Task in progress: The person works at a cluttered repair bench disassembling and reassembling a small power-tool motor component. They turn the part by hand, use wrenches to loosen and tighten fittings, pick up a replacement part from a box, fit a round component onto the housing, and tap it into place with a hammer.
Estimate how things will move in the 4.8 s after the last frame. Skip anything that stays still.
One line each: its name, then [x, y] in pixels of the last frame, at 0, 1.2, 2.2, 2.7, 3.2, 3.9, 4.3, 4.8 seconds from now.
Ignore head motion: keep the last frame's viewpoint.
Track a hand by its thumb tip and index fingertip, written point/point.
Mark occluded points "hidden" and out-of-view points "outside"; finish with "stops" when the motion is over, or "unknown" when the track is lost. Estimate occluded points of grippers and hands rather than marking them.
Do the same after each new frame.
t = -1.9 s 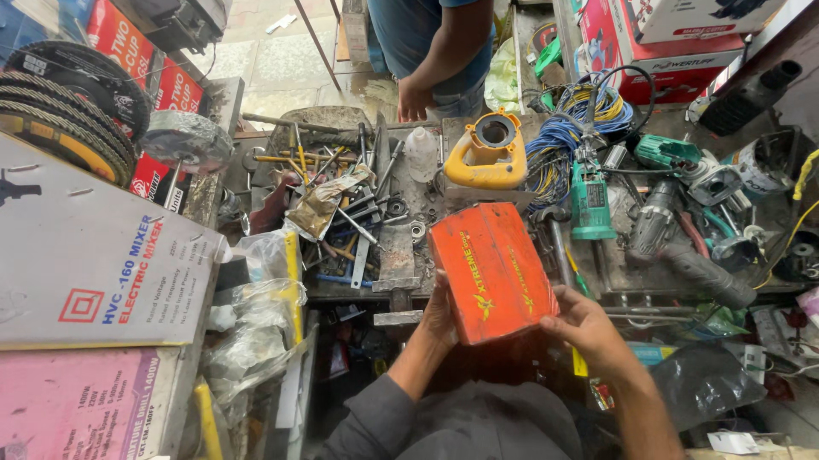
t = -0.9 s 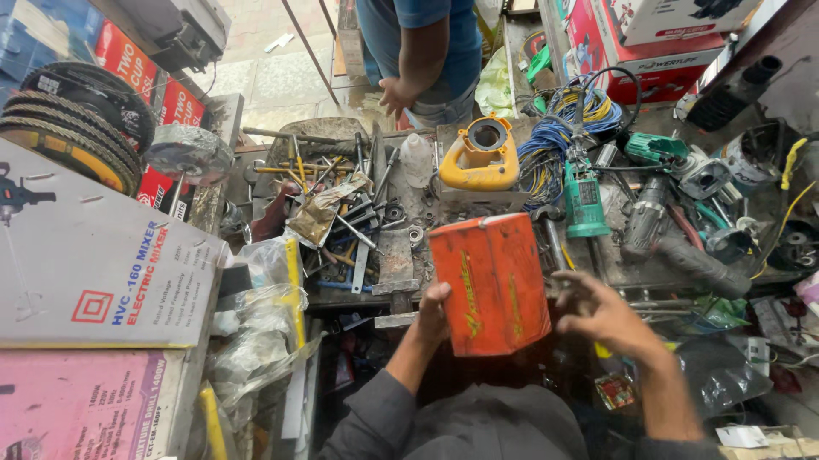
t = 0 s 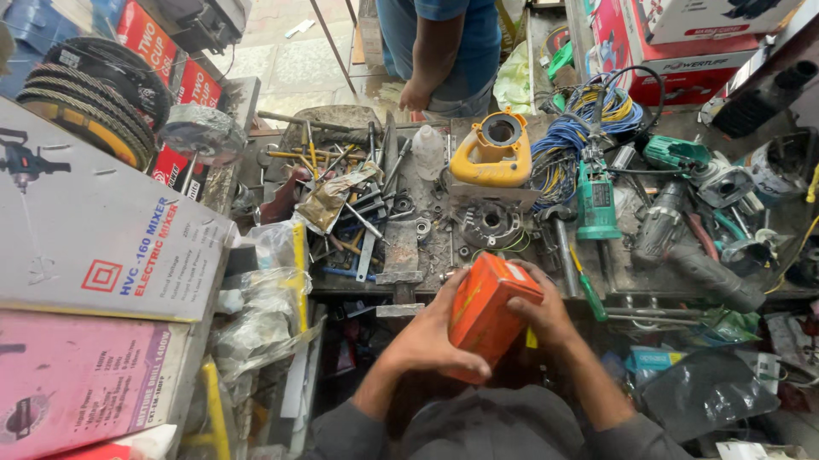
small yellow bearing box: [531, 337] [559, 304] [501, 286] [492, 281] [482, 285] [505, 308] [500, 306] [519, 277]
left hand: [480, 355]/[464, 272] [404, 422]/[388, 403] [494, 302]/[498, 268] [480, 288]/[486, 264] [484, 295]/[488, 265] [503, 317]/[511, 288] [515, 319]/[498, 290] [489, 293]/[484, 262]
right hand: [513, 305]/[506, 265] [588, 251]/[562, 264] [501, 296]/[500, 280] [489, 291]/[497, 278] [500, 287]/[497, 274] [511, 292]/[491, 287] [519, 288]/[495, 286] [531, 271]/[524, 262]

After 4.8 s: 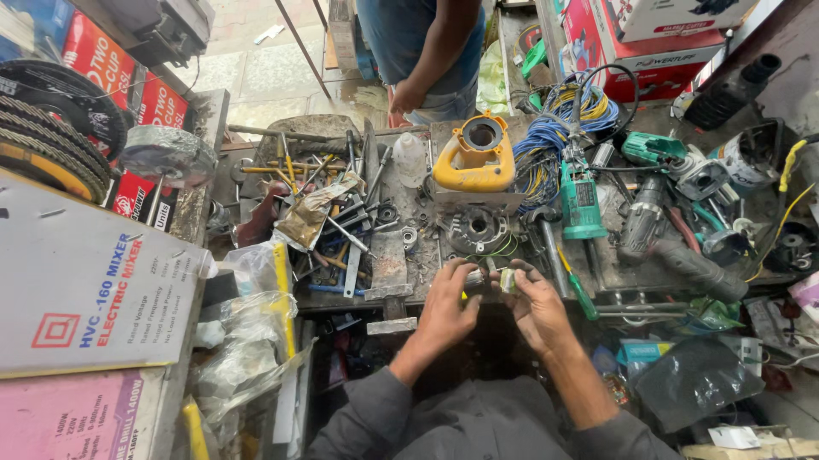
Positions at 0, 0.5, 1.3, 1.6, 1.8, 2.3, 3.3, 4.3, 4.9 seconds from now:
motor armature with round fan: [473, 277] [473, 277] [473, 277] [473, 277] [473, 277] [473, 277] [473, 277] [440, 283] [410, 245]
small metal ball bearing: hidden [492, 287] [493, 282] [488, 288] [482, 287] [487, 283] hidden [527, 306] [538, 275]
left hand: [478, 299]/[472, 268] [491, 286]/[491, 280] [484, 274]/[491, 276] [483, 275]/[487, 272] [488, 280]/[487, 273] [485, 275]/[490, 278] [457, 250]/[462, 250] [478, 287]/[478, 269] [448, 255]/[434, 228]
right hand: [519, 273]/[511, 264] [501, 286]/[500, 280] [500, 281]/[500, 281] [498, 286]/[495, 275] [496, 291]/[493, 282] [495, 287]/[493, 279] [495, 339]/[484, 333] [531, 300]/[524, 293] [551, 277]/[544, 263]

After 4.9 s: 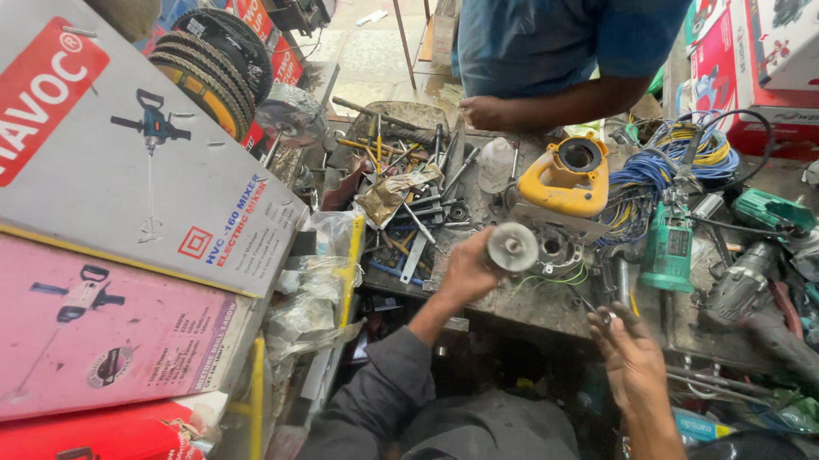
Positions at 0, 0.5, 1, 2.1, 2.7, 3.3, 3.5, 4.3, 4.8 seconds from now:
motor armature with round fan: [511, 249] [469, 228] [464, 224] [465, 225] [461, 229] [460, 232] [466, 235] [476, 228] [473, 232]
small metal ball bearing: [603, 314] [485, 219] hidden hidden hidden [461, 225] [467, 229] [472, 224] hidden
left hand: [515, 270]/[507, 239] [481, 249]/[467, 217] [483, 243]/[470, 212] [482, 241]/[470, 215] [473, 244]/[469, 222] [469, 242]/[469, 206] [477, 241]/[475, 211] [481, 229]/[477, 212] [494, 236]/[482, 209]
right hand: [617, 321]/[612, 304] [488, 230]/[484, 207] [468, 228]/[464, 208] [464, 233]/[474, 216] [461, 236]/[473, 224] [455, 242]/[467, 220] [468, 245]/[479, 217] [547, 249]/[554, 232] [472, 227]/[475, 208]

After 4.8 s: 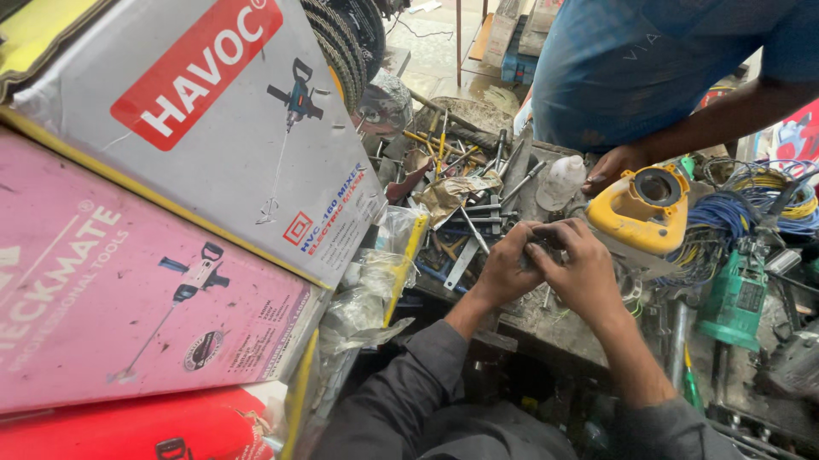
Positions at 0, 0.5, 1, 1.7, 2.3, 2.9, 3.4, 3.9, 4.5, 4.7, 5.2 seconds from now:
blue T-handle socket wrench: hidden hidden [484, 208] [484, 208] [484, 208] [478, 204] [487, 186] [503, 140] [616, 108] [610, 102] [600, 103]
crumpled gold foil packet: [454, 195] [454, 195] [454, 195] [453, 189] [455, 190] [455, 190] [453, 178] [454, 184] [455, 193] stops
left hand: [552, 260]/[545, 230] [546, 259]/[539, 225] [467, 213]/[457, 181] [478, 211]/[484, 197] [482, 251]/[476, 244] [478, 229]/[477, 229] [491, 193]/[478, 201] [479, 165]/[499, 151] [592, 122]/[576, 123] [584, 116]/[572, 119] [583, 111]/[571, 117]

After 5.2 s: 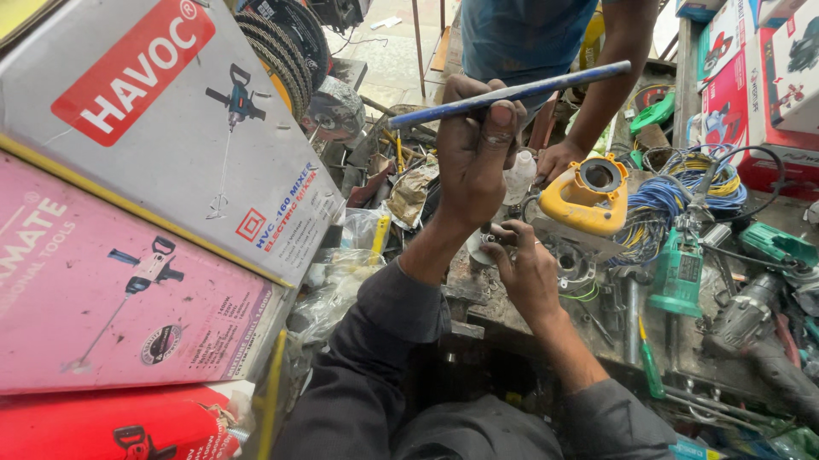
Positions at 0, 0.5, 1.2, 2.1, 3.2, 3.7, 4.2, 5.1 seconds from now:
blue T-handle socket wrench: [508, 95] [467, 180] [469, 221] [455, 226] [452, 223] [457, 198] [518, 118] [522, 100]
left hand: [504, 105]/[497, 112] [489, 193]/[485, 191] [491, 230]/[489, 237] [481, 229]/[475, 235] [479, 226]/[476, 232] [504, 191]/[495, 156] [553, 122]/[589, 92] [548, 119]/[555, 120]
right hand: [487, 244]/[508, 224] [499, 245]/[491, 231] [503, 245]/[508, 236] [490, 235]/[501, 232] [481, 237]/[495, 222] [480, 240]/[492, 222] [474, 238]/[486, 221] [472, 240]/[484, 224]

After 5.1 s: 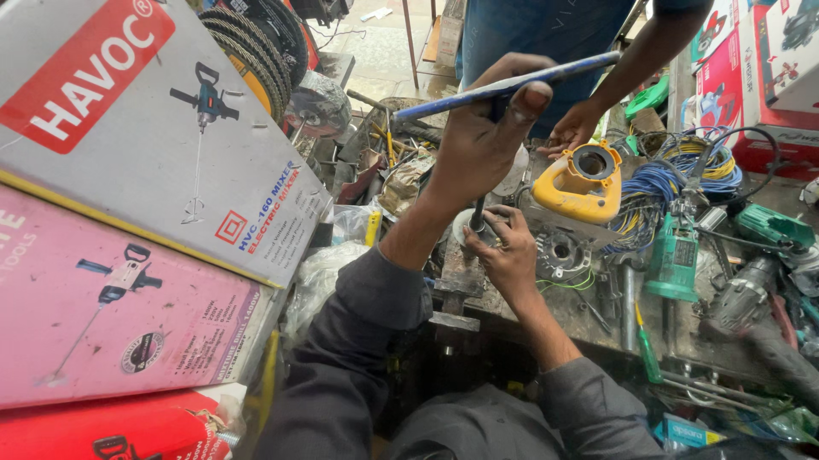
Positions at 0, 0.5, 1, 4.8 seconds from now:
motor armature with round fan: [470, 229] [488, 237] [485, 238] hidden
blue T-handle socket wrench: [505, 87] [503, 72] [505, 103] [532, 99]
left hand: [533, 106]/[542, 107] [505, 174]/[495, 200] [499, 200]/[485, 224] [504, 199]/[508, 199]
right hand: [465, 232]/[477, 215] [471, 238]/[484, 217] [530, 257]/[547, 226] unknown

